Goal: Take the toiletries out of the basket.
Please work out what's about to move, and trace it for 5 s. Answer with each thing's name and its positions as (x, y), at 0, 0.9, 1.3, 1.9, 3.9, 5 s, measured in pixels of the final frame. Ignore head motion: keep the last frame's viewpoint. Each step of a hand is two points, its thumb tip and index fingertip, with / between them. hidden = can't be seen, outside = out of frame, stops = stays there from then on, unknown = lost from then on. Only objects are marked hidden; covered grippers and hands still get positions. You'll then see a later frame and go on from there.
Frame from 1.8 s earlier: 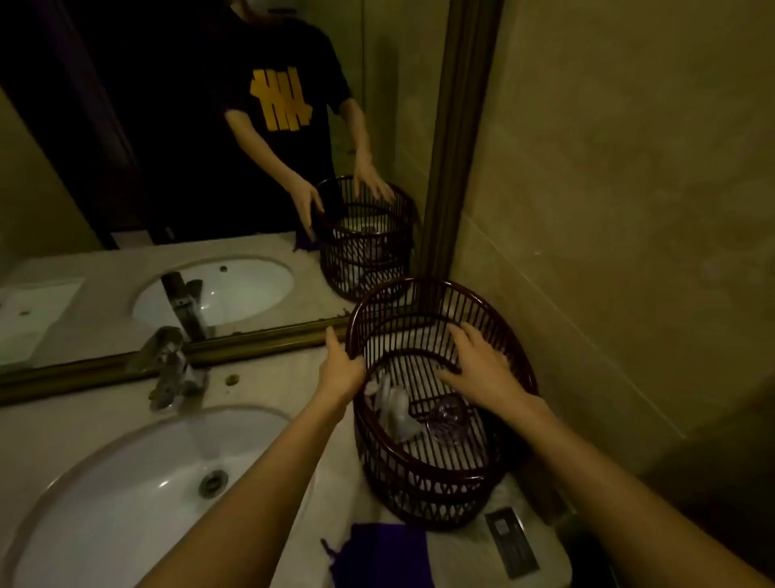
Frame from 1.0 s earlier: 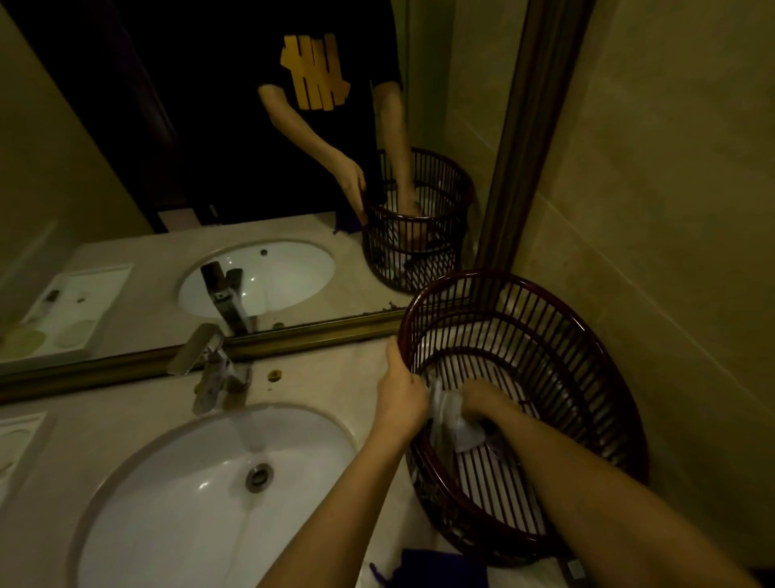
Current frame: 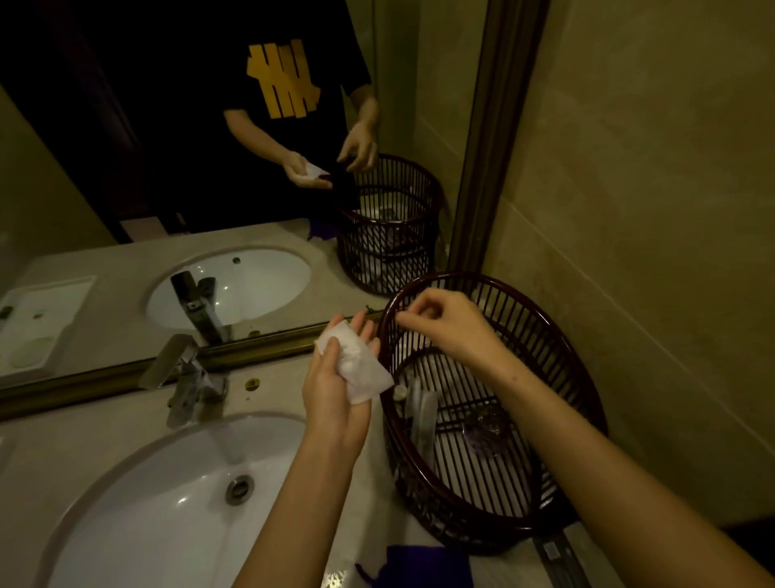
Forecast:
small white sachet: (355, 361) (359, 382) (373, 374) (341, 382) (339, 392) hidden
wrapped toothbrush with black label: (414, 406) (437, 346) (390, 388) (358, 415) (370, 412) (401, 416)
small round soap: (400, 393) (400, 393) (400, 391) (400, 389) (330, 391) hidden
wrapped white comb: (425, 427) (425, 427) (425, 427) (425, 427) (422, 410) (371, 421)
left hand: (341, 339)/(349, 317) (349, 342)/(374, 342) (367, 332)/(385, 326) (349, 351)/(358, 346) (347, 340)/(374, 346) (374, 347)/(383, 336)
right hand: (396, 316)/(406, 319) (430, 343)/(433, 333) (419, 327)/(415, 325) (398, 391)/(404, 378) (421, 439)/(418, 427) (398, 359)/(383, 344)

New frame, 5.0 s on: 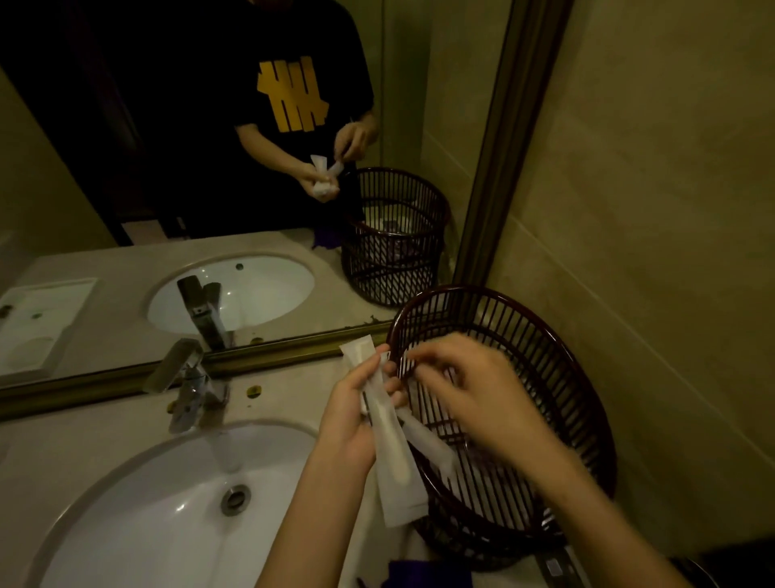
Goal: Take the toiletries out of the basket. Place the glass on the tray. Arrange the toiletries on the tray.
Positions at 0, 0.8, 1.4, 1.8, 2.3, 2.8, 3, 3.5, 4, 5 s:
wrapped toothbrush with black label: (412, 427) (409, 459) (252, 563) outside outside outside outside outside outside outside
wrapped white comb: (385, 430) (389, 476) outside outside outside outside outside outside outside outside
purple glass: hidden (480, 438) (357, 414) outside outside outside outside outside stops
left hand: (388, 356)/(396, 346) (376, 391)/(382, 380) (228, 466)/(246, 450) outside outside outside outside outside outside outside
right hand: (415, 369)/(399, 354) (476, 452)/(472, 430) (358, 421)/(360, 355) outside outside outside outside outside outside outside

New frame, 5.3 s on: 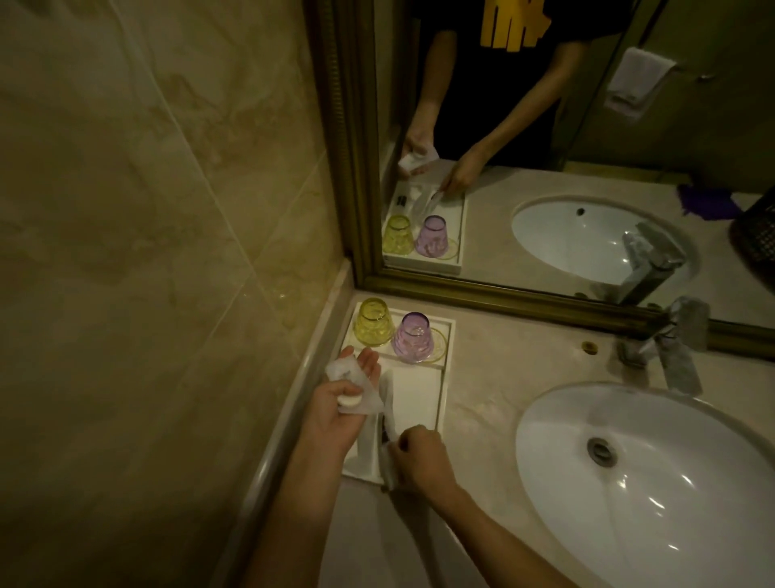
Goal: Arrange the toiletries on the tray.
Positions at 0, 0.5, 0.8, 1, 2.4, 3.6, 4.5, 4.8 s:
small white sachet: (355, 384) (390, 387) (405, 385) (402, 382) (407, 376) (427, 387) stops
small round soap: (349, 398) (384, 395) (399, 397) (400, 402) (419, 474) stops
left hand: (363, 394)/(361, 351) (388, 364)/(395, 354) (393, 364)/(407, 361) (393, 364)/(401, 356) (414, 368)/(418, 360) (433, 447)/(427, 406) (404, 450)/(388, 418) (383, 447)/(383, 428)
right hand: (395, 443)/(404, 460) (403, 392)/(400, 430) (399, 395)/(405, 427) (397, 394)/(408, 415) (452, 382)/(447, 352) (442, 376)/(430, 362) (422, 467)/(418, 456) (398, 429)/(394, 418)

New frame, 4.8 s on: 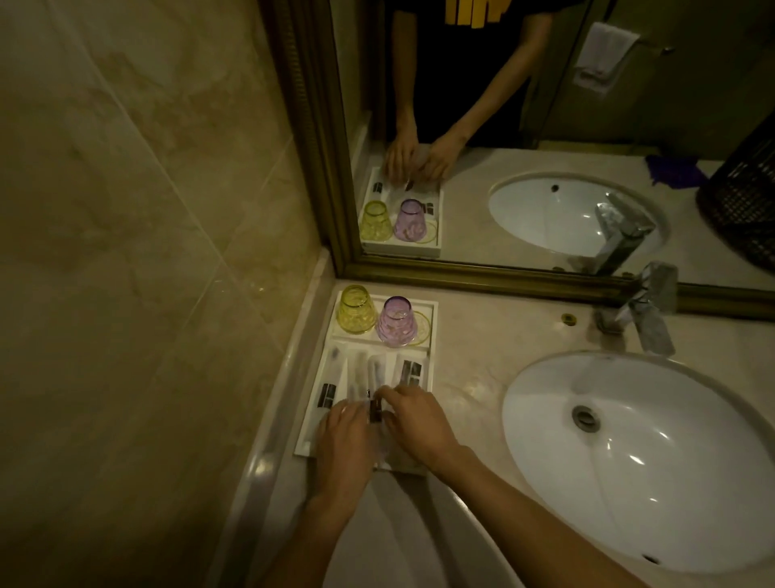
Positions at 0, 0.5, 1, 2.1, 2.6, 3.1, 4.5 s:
wrapped toothbrush with black label: (375, 409) (375, 388) (385, 406) (385, 406) (382, 388) (392, 386) (373, 400)
left hand: (373, 431)/(372, 412) (357, 435)/(346, 402) (365, 425)/(366, 408) (363, 435)/(368, 427) (388, 420)/(384, 411) (393, 452)/(385, 438) (361, 444)/(356, 414)
right hand: (386, 412)/(381, 402) (381, 407)/(377, 399) (366, 389)/(370, 395) (403, 364)/(410, 367) (387, 406)/(390, 410) (394, 370)/(398, 376) (373, 393)/(359, 371)

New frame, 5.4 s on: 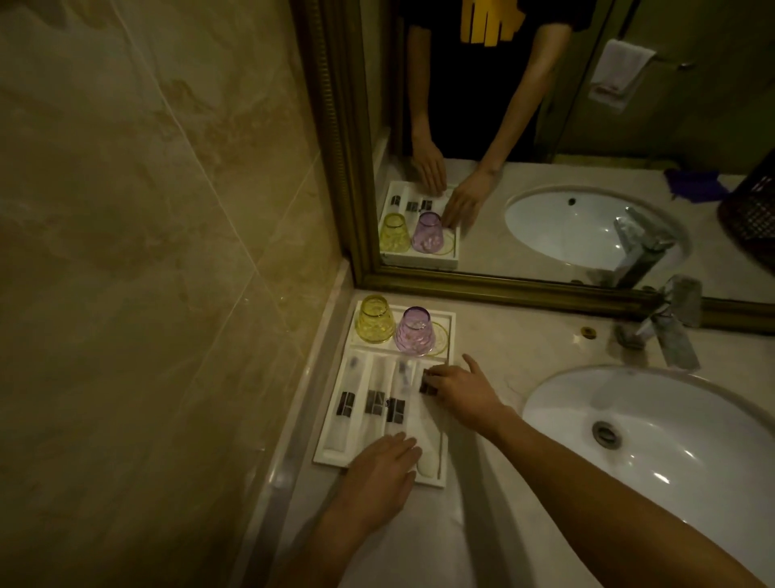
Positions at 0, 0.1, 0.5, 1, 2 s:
left hand: (413, 468)/(419, 441) (417, 471)/(422, 450) (424, 485)/(432, 468) (404, 464)/(400, 420) (403, 463)/(403, 425)
right hand: (439, 389)/(426, 380) (439, 386)/(426, 380) (445, 388)/(427, 378) (416, 337)/(414, 297) (435, 329)/(422, 305)

